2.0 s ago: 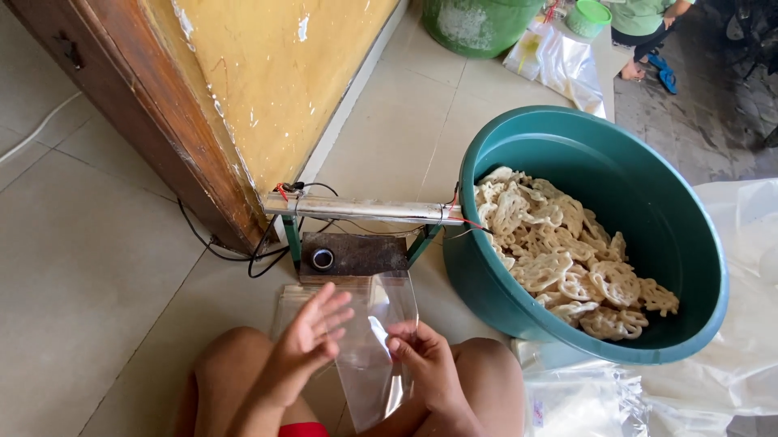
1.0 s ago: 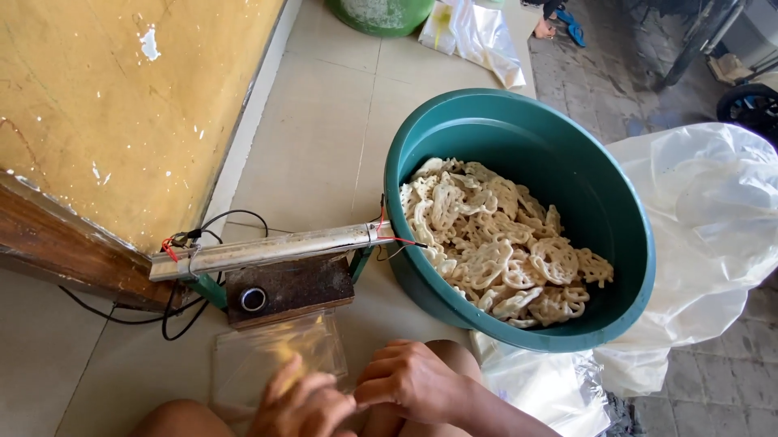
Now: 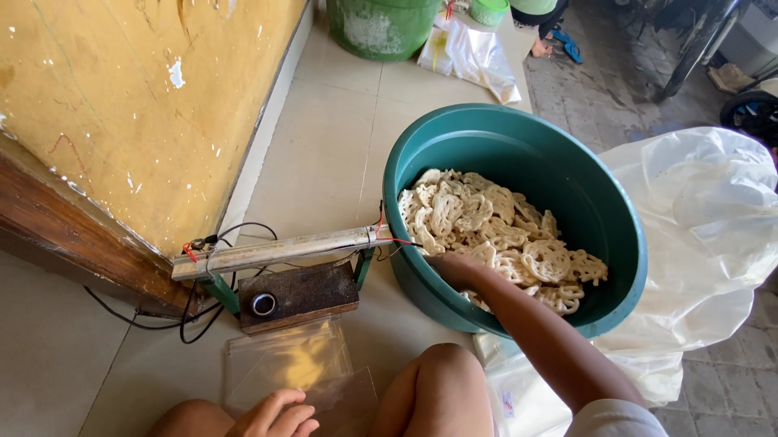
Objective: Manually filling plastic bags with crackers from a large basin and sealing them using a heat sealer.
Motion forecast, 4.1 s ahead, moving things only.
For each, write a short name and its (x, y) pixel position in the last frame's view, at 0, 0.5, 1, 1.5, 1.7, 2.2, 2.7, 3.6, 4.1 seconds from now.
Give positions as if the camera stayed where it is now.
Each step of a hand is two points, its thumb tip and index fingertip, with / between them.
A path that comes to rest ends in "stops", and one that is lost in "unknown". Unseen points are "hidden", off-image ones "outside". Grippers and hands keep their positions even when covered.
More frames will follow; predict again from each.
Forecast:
clear plastic bag: (338, 403) (317, 402) (338, 366) (353, 364) (354, 367) (348, 407) (370, 424) (334, 391) (339, 378)
bunch of white lattice crackers: hidden (463, 214) (369, 285) (390, 274) (401, 263) (378, 268) (351, 311) (348, 316) (338, 317)
left hand: (312, 419)/(307, 413) (305, 417)/(309, 408) (357, 363)/(356, 362) (374, 355)/(373, 349) (366, 352)/(365, 348) (360, 362)/(359, 356) (358, 390)/(359, 370) (345, 389)/(349, 380) (347, 393)/(349, 383)
right hand: (431, 272)/(420, 268) (475, 237)/(472, 204) (419, 327)/(384, 295) (420, 310)/(405, 289) (425, 298)/(416, 276) (404, 304)/(393, 289) (375, 345)/(367, 326) (379, 351)/(373, 344) (374, 364)/(352, 329)

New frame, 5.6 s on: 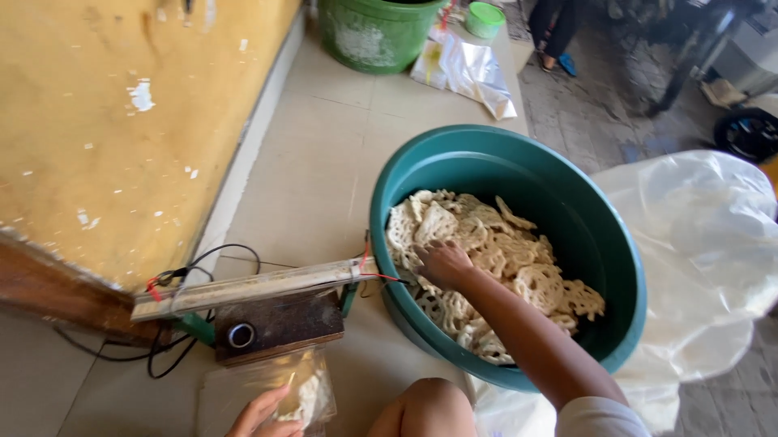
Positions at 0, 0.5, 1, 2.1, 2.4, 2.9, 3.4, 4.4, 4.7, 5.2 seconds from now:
clear plastic bag: (301, 398) (284, 421) outside outside outside outside (278, 409) (266, 360) stops
bunch of white lattice crackers: (308, 398) (289, 415) outside outside outside outside (278, 411) (268, 377) stops
white lattice cracker: hidden (453, 234) (287, 433) outside outside outside (284, 398) (257, 336) stops
left hand: outside/(295, 413) outside outside outside/(312, 428) outside outside (255, 419)/(257, 412) (207, 320)/(213, 320) stops
right hand: (418, 272)/(417, 247) (455, 255)/(460, 227) outside/(304, 395) outside outside (357, 416)/(359, 428) (322, 395)/(314, 392) (310, 299)/(306, 301) stops

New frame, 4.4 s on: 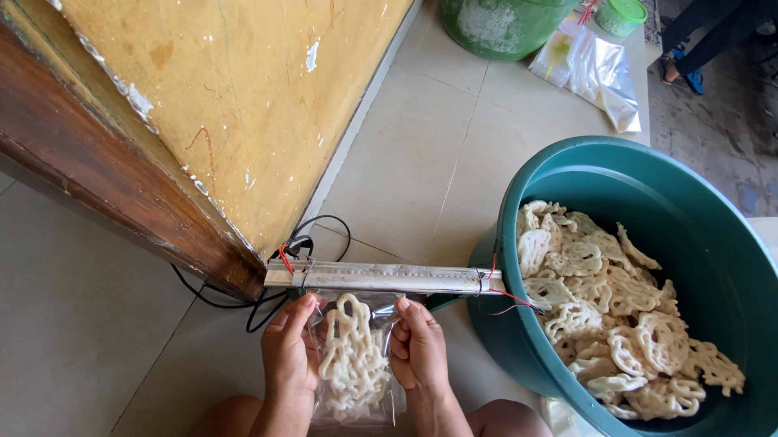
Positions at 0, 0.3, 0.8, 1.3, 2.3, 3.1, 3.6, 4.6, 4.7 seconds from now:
clear plastic bag: (355, 358) (354, 356) (354, 357) (347, 368) outside hidden hidden hidden hidden
bunch of white lattice crackers: (355, 376) (355, 375) (356, 375) (349, 385) outside hidden hidden hidden hidden
white lattice cracker: (349, 330) (350, 328) (351, 329) (339, 344) outside hidden hidden hidden hidden
clear plastic bag: hidden hidden hidden hidden hidden (341, 381) (370, 371) outside outside
left hand: (305, 302)/(309, 303) (307, 299)/(310, 302) (308, 302)/(307, 301) (294, 326)/(298, 321) outside/(332, 426) (351, 365)/(327, 346) (364, 387)/(361, 384) (311, 413)/(342, 393) (324, 412)/(345, 412)
right hand: (406, 305)/(401, 305) (408, 301)/(402, 303) (408, 302)/(402, 302) (396, 316)/(396, 315) outside outside outside/(449, 400) outside outside

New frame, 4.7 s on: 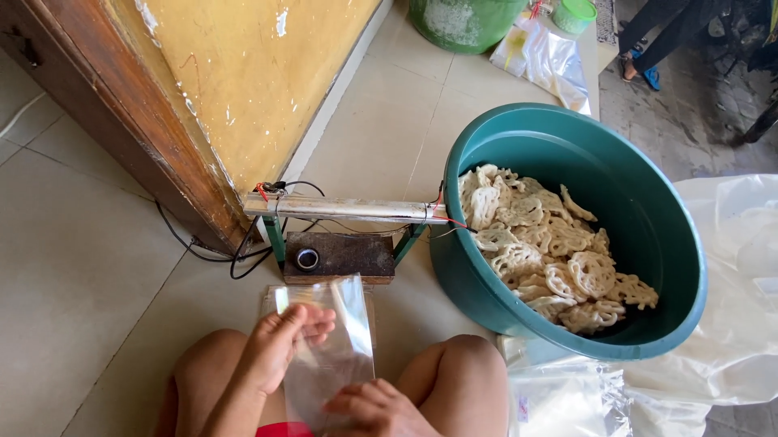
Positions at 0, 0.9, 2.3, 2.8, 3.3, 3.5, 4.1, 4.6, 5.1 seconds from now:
clear plastic bag: (328, 354) (364, 369) (350, 358) (351, 361) (369, 346) (361, 339) (341, 327) (327, 328) (341, 333)
white lattice cracker: hidden hidden hidden (547, 210) (381, 329) (372, 329) (349, 336) (331, 336) (344, 346)
white lattice cracker: hidden hidden hidden hidden hidden hidden hidden (492, 236) (348, 318)
left hand: (304, 312)/(322, 314) (355, 362)/(367, 351) (339, 364)/(336, 361) (340, 372)/(339, 370) (365, 365)/(368, 360) (362, 358)/(365, 352) (324, 346)/(320, 314) (333, 338)/(329, 332) (348, 350)/(344, 342)
right hand: (339, 426)/(331, 409) (390, 374)/(395, 369) (499, 293)/(484, 264) (527, 239)/(535, 225) (389, 359)/(395, 316) (386, 351)/(380, 339) (493, 246)/(519, 198) (498, 235)/(497, 224) (392, 335)/(393, 311)

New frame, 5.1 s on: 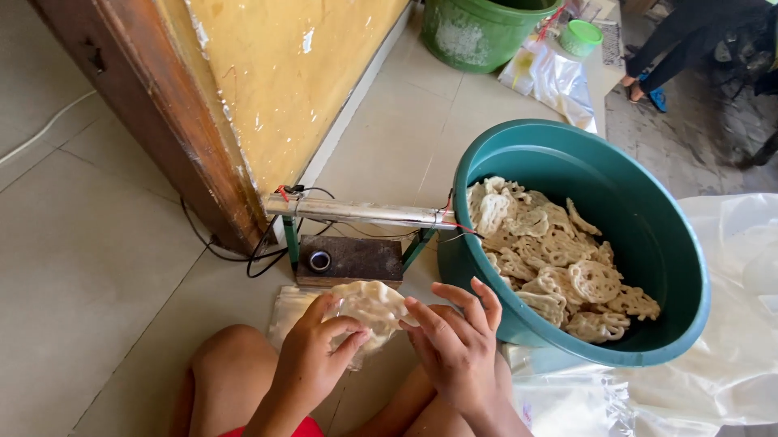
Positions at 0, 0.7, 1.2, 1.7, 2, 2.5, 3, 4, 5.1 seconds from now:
clear plastic bag: (359, 325) (358, 374) (384, 365) (378, 353) (381, 343) (393, 358) (392, 338) (370, 307) (350, 273)
white lattice cracker: (361, 337) (354, 389) (380, 367) (378, 350) (381, 347) (396, 381) (395, 346) (370, 308) (350, 290)
white lattice cracker: (368, 306) (360, 373) (376, 355) (375, 343) (379, 326) (393, 346) (389, 332) (375, 300) (352, 255)
left hand: (364, 341)/(361, 334) (372, 354)/(366, 354) (380, 392)/(377, 335) (367, 360)/(381, 348) (347, 341)/(345, 285) (383, 375)/(362, 305) (366, 346)/(366, 332) (342, 316)/(341, 315) (308, 231)/(310, 232)
right hand: (408, 325)/(411, 301) (384, 357)/(370, 347) (402, 329)/(397, 326) (424, 333)/(426, 304) (369, 384)/(398, 302) (416, 326)/(404, 320) (425, 348)/(428, 339) (403, 308)/(402, 306) (389, 232)/(383, 235)

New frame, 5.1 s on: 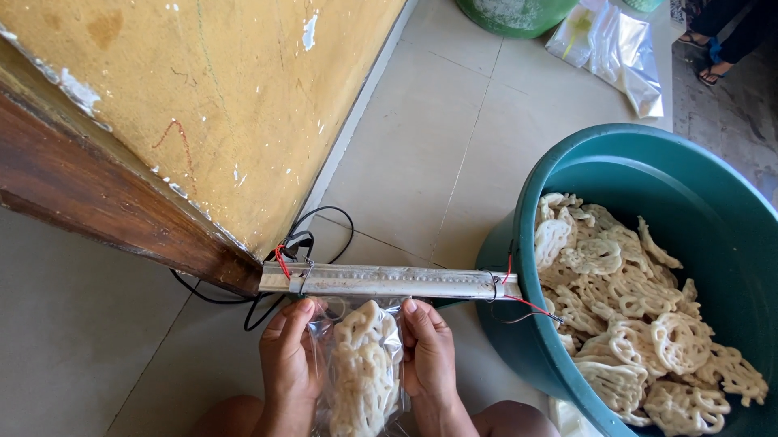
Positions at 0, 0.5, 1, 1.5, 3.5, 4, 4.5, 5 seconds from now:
clear plastic bag: (362, 368) (364, 368) (352, 375) outside outside outside hidden hidden
white lattice cracker: (362, 395) (364, 394) (355, 404) outside outside outside hidden hidden
white lattice cracker: (365, 340) (367, 340) (357, 347) outside outside outside hidden hidden
left hand: (305, 307)/(308, 306) (305, 313)/(308, 309) (293, 328)/(297, 325) outside unknown
right hand: (413, 305)/(404, 306) (412, 308)/(403, 307) (403, 314)/(396, 314) outside outside outside outside outside

